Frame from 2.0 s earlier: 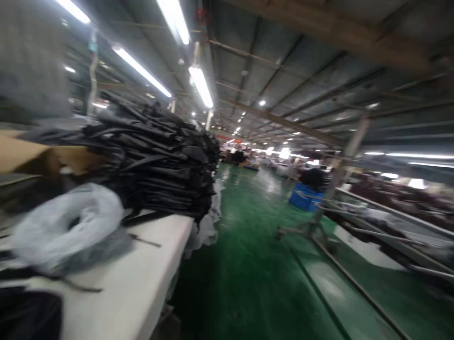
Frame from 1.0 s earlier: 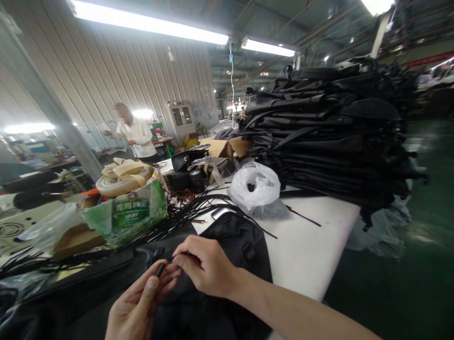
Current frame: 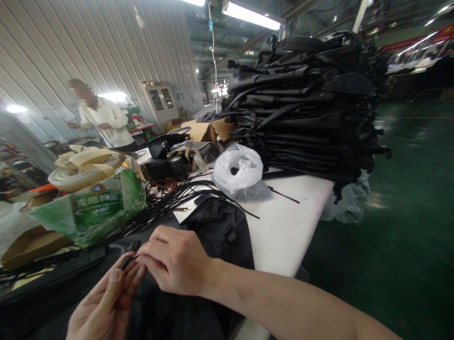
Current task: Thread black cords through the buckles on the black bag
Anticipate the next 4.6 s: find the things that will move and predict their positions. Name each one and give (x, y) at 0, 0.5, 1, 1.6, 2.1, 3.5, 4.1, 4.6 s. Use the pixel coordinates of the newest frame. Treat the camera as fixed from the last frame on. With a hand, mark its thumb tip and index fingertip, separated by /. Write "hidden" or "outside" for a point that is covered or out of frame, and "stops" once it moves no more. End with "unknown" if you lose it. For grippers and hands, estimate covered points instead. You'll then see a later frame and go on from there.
small black plastic buckle: (126, 263) (128, 261) (132, 261) (130, 262) (126, 264) (132, 266) (136, 277) (134, 270)
left hand: (121, 267)/(128, 257) (129, 260)/(132, 254) (131, 262)/(133, 256) (132, 266)/(134, 255) (124, 265)/(132, 255) (130, 265)/(142, 254) (138, 281)/(144, 263) (132, 275)/(137, 260)
right hand: (135, 260)/(138, 257) (136, 262)/(144, 262) (139, 262)/(146, 263) (133, 265)/(144, 266) (131, 269)/(132, 264) (141, 260)/(126, 262) (143, 268)/(128, 273) (139, 259)/(134, 257)

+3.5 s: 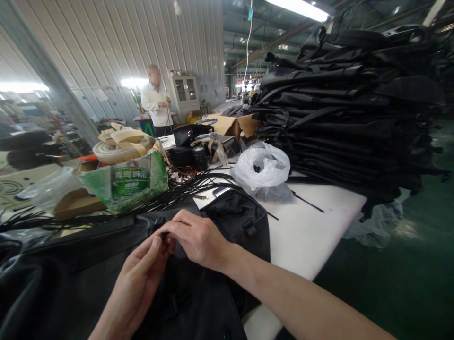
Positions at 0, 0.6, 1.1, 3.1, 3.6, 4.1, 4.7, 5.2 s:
small black plastic buckle: (163, 237) (166, 247) (164, 241) (157, 234) (159, 235) (162, 235) stops
left hand: (163, 236)/(170, 229) (170, 250)/(172, 237) (165, 244)/(166, 233) (159, 237)/(154, 229) unknown
right hand: (171, 233)/(158, 232) (173, 241)/(160, 242) (173, 231)/(167, 229) (170, 235)/(167, 234) (170, 236)/(169, 237) (170, 237)/(168, 238) (166, 236)/(168, 240) (173, 239)/(167, 244)

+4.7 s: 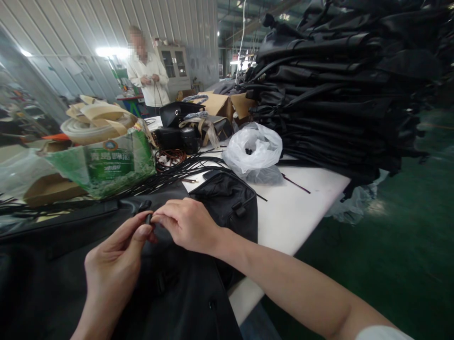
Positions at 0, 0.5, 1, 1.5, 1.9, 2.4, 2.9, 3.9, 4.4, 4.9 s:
small black plastic buckle: (149, 219) (148, 220) (149, 219) (146, 217) (141, 215) (133, 215) (140, 216) (144, 217) hidden hidden
black cord: (154, 217) (155, 219) (155, 219) (156, 216) (156, 216) (141, 227) (147, 221) hidden hidden hidden
left hand: (151, 224)/(145, 214) (150, 224)/(148, 212) (149, 224)/(147, 213) (146, 220)/(142, 210) (144, 216)/(143, 208) (134, 217)/(137, 209) (145, 218)/(141, 212) (151, 220)/(141, 211) unknown
right hand: (151, 219)/(154, 222) (158, 221)/(153, 227) (156, 221)/(152, 224) (152, 221)/(150, 215) (138, 271)/(152, 258) (151, 229)/(133, 228) (147, 223)/(149, 221) (148, 223)/(148, 223) (148, 221)/(154, 224) (149, 221)/(158, 226)

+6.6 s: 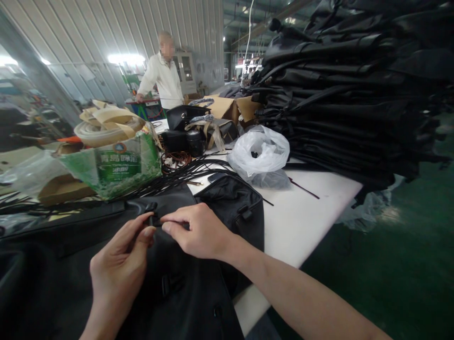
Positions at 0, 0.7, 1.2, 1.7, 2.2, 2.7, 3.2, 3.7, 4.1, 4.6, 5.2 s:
left hand: (153, 227)/(150, 214) (155, 228)/(153, 216) (153, 226)/(146, 214) (153, 225)/(148, 216) (156, 224)/(149, 213) (158, 224)/(152, 211) (154, 228)/(157, 215) (157, 228)/(160, 216) (156, 228)/(160, 215) (159, 227)/(160, 215) (161, 228)/(156, 209)
right hand: (161, 229)/(155, 225) (162, 229)/(156, 229) (152, 236)/(155, 228) (159, 229)/(157, 235) (159, 226)/(158, 230) (160, 225)/(155, 227) (162, 228)/(154, 235) (162, 229)/(154, 233) (160, 229)/(154, 232) (162, 228)/(155, 228) (166, 225)/(160, 228)

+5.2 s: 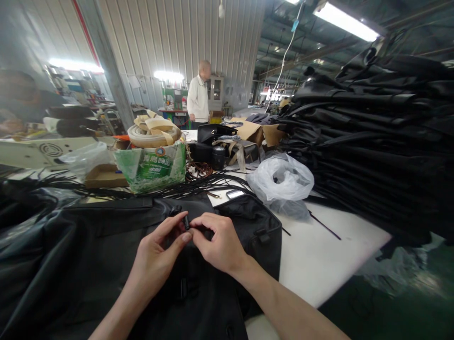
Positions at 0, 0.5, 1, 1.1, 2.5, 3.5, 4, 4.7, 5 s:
small black plastic buckle: (187, 222) (186, 225) (185, 229) (185, 229) (189, 229) (187, 234) (190, 232) stops
black cord: (192, 227) (183, 228) (183, 232) (182, 232) (184, 230) (182, 234) (185, 233) (185, 231) (183, 229)
left hand: (189, 231)/(185, 213) (186, 233)/(186, 230) (186, 233)/(184, 236) (186, 233)/(183, 236) (185, 229)/(182, 237) (186, 234)/(184, 242) (187, 233)/(183, 243) (190, 230)/(184, 244) (187, 226)/(184, 238)
right hand: (193, 229)/(188, 231) (193, 226)/(186, 230) (195, 229)/(189, 233) (194, 230)/(189, 234) (188, 233)/(181, 222) (188, 239)/(180, 228) (188, 237)/(181, 226) (189, 236)/(181, 228) (190, 233)/(181, 225)

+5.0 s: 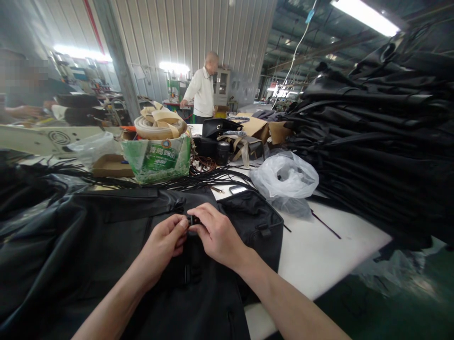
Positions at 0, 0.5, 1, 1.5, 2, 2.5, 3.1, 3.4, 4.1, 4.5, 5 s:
left hand: (192, 216)/(188, 228) (177, 206)/(188, 216) (190, 220)/(187, 232) (183, 213)/(184, 223) (190, 217)/(187, 235) (183, 211)/(186, 223) (191, 219)/(185, 230) (188, 218)/(183, 227) (192, 219)/(184, 237) (183, 214)/(182, 223) (179, 213)/(177, 225)
right hand: (194, 224)/(186, 215) (195, 224)/(185, 214) (190, 231)/(181, 224) (192, 229)/(184, 220) (192, 229)/(185, 220) (193, 227)/(187, 216) (194, 225)/(187, 215) (195, 225)/(187, 215) (192, 228)/(183, 218) (190, 229)/(185, 219) (191, 233)/(186, 222)

